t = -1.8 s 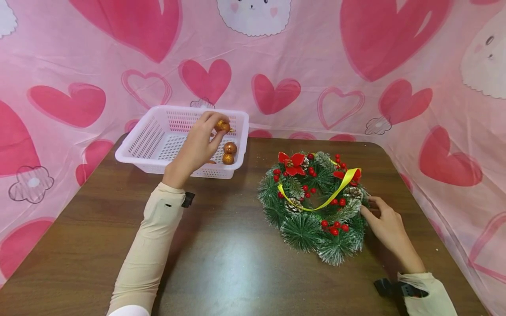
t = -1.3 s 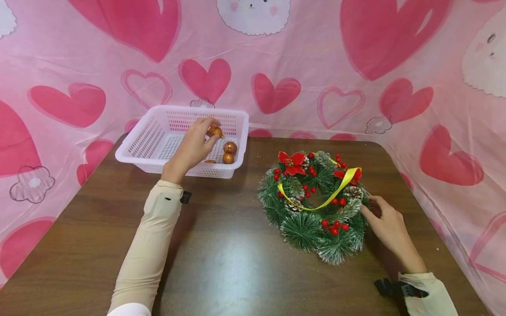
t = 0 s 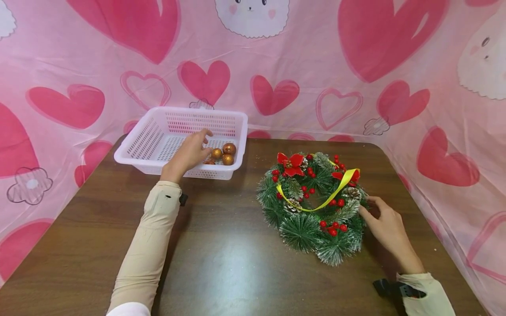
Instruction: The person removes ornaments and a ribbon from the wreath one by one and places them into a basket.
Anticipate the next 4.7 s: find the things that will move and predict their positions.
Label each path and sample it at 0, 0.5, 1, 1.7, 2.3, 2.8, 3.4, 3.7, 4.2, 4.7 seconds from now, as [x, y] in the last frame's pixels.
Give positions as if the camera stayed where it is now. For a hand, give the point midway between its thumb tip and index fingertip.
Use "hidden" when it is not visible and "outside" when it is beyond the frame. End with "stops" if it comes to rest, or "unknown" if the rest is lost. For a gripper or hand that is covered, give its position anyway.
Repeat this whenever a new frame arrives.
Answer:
yellow ribbon: [325, 204] [325, 204] [329, 201] [327, 196] [348, 154] [319, 140] [308, 130] [290, 154] [276, 153] [275, 156]
green Christmas wreath: [312, 206] [312, 206] [312, 206] [312, 206] [313, 206] [283, 210] [276, 201] [276, 202] [276, 202] [277, 198]
left hand: [211, 142] [231, 138] [294, 161] [327, 178] [321, 139] [288, 116] [282, 114] [269, 136] [261, 139] [258, 136]
right hand: [365, 203] [366, 189] [347, 173] [334, 180] [355, 155] [338, 157] [331, 154] [312, 171] [306, 186] [308, 181]

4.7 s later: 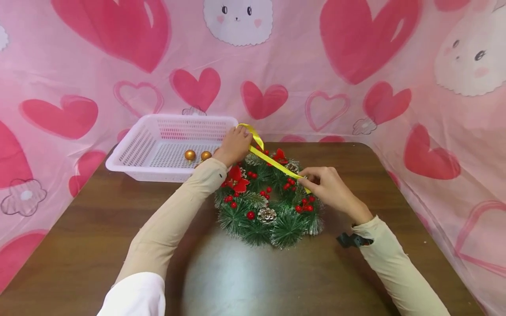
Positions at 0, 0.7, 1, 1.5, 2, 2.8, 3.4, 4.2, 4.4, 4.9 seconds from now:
yellow ribbon: [266, 158] [270, 168] [273, 164] [269, 164] [258, 180] [255, 169] [264, 174] [265, 180] stops
green Christmas wreath: [269, 198] [271, 197] [271, 197] [271, 197] [269, 196] [292, 208] [298, 209] [295, 215] stops
left hand: [249, 140] [267, 145] [259, 151] [248, 147] [245, 159] [236, 154] [253, 146] [262, 150] [267, 155] [269, 160]
right hand: [298, 181] [299, 183] [303, 181] [303, 183] [283, 175] [302, 180] [277, 157] [287, 155] [293, 158] [290, 146]

